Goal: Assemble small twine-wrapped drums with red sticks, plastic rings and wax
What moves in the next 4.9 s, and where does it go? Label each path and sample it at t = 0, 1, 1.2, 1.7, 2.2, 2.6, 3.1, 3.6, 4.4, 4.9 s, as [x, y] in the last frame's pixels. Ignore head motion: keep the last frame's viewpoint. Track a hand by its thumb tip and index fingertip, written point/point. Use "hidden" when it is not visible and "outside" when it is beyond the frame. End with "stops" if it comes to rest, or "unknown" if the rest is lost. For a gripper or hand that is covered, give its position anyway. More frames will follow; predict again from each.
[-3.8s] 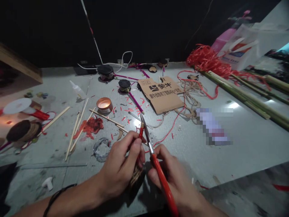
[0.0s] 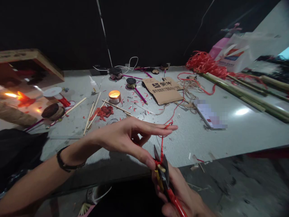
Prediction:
red and yellow scissors: hidden [199, 156] [180, 126] [174, 116] stops
twine-wrapped drum with red stick: hidden [104, 120] [105, 124] [115, 135] [122, 136] [129, 136] [123, 141] [134, 140] [153, 127] [155, 131]
black and cardboard drum lid: hidden hidden hidden hidden hidden hidden [127, 144] [137, 137] [157, 127] [158, 130]
thin red string: [164, 133] [160, 125] [162, 136] [162, 136] [162, 136] [165, 142] [167, 145] [177, 152] stops
left hand: [154, 169]/[182, 134] [151, 146]/[168, 126] [153, 143]/[157, 147] [143, 104]/[140, 104] [144, 115]/[140, 114] [137, 119]/[130, 116] [99, 136]/[96, 135] unknown

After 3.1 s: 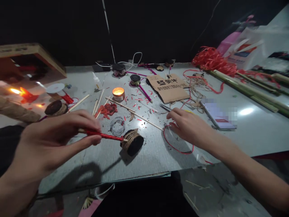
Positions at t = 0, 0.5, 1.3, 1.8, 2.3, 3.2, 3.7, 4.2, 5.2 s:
twine-wrapped drum with red stick: [132, 142] [141, 139] [163, 128] [165, 131] [168, 131] [154, 131] [148, 121] [148, 125] [147, 130]
black and cardboard drum lid: [136, 145] [144, 136] [167, 127] [167, 130] [171, 129] [155, 130] [152, 122] [154, 127] [159, 138]
thin red string: [174, 146] [184, 153] stops
right hand: [169, 124]/[166, 125] [137, 158]/[131, 127] [158, 137]/[156, 116] [161, 145]/[157, 119] [165, 144]/[161, 118] [155, 144]/[144, 121] [151, 132]/[142, 107] [151, 134]/[144, 111] [155, 133]/[154, 129]

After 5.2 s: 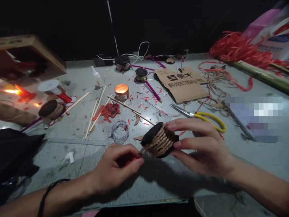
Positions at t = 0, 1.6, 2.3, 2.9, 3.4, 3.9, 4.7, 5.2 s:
twine-wrapped drum with red stick: [158, 140] [153, 138] [147, 140] [124, 117] stops
black and cardboard drum lid: [170, 146] [194, 172] [165, 169] [140, 127] stops
translucent glue stick: [156, 107] [156, 107] [156, 107] [158, 109] [172, 82] [136, 72] [131, 82] [131, 82]
left hand: [143, 160]/[140, 165] [142, 152]/[137, 169] [137, 170]/[125, 187] [151, 177]/[154, 176] [146, 161]/[148, 162] [138, 150]/[142, 147] [137, 142]/[141, 145] [137, 141]/[142, 144]
right hand: [171, 149]/[173, 148] [200, 190]/[190, 205] [165, 154]/[171, 156] [168, 105]/[169, 108] [184, 79]/[185, 80] [141, 59]/[137, 62] [136, 71]/[131, 73] [136, 71]/[131, 74]

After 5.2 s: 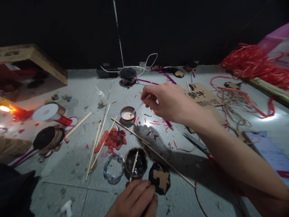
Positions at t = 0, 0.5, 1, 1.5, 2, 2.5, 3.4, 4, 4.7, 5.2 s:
twine-wrapped drum with red stick: [136, 163] [136, 163] [136, 163] [135, 161] [126, 163] [121, 164] [112, 167] [113, 174] stops
black and cardboard drum lid: [159, 178] [164, 171] [163, 173] [163, 173] [163, 173] [163, 173] [163, 173] [163, 173] [156, 171] [156, 172]
clear plastic ring: [114, 169] [114, 169] [114, 169] [114, 169] [107, 173] [101, 171] [92, 169] stops
left hand: [152, 197]/[157, 196] [152, 194]/[160, 190] unknown

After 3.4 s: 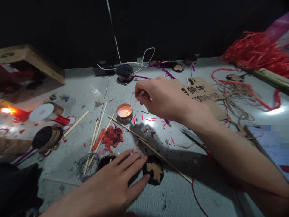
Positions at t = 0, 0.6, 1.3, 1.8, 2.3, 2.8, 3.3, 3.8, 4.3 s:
twine-wrapped drum with red stick: [107, 165] [109, 171] stops
black and cardboard drum lid: [153, 170] [153, 170] [149, 169] [151, 169] [151, 168] [152, 169] [152, 169] [152, 171] [155, 183]
translucent glue stick: [135, 101] [136, 101] [135, 101] [135, 102] [135, 101] [135, 101] [135, 101] [135, 102] [149, 100]
left hand: [141, 208]/[149, 179] [154, 205]/[157, 198] [147, 198]/[152, 191] [148, 200]/[151, 192] [147, 193]/[151, 188] [147, 194]/[151, 187] [147, 195]/[150, 188] [146, 197]/[151, 190] outside/[157, 203]
right hand: [144, 97]/[137, 100] [144, 97]/[138, 99] [143, 98]/[137, 100] [142, 98]/[136, 101] [143, 98]/[137, 99] [143, 98]/[137, 100] [144, 98]/[137, 99] [143, 98]/[136, 100] [156, 94]/[154, 98]

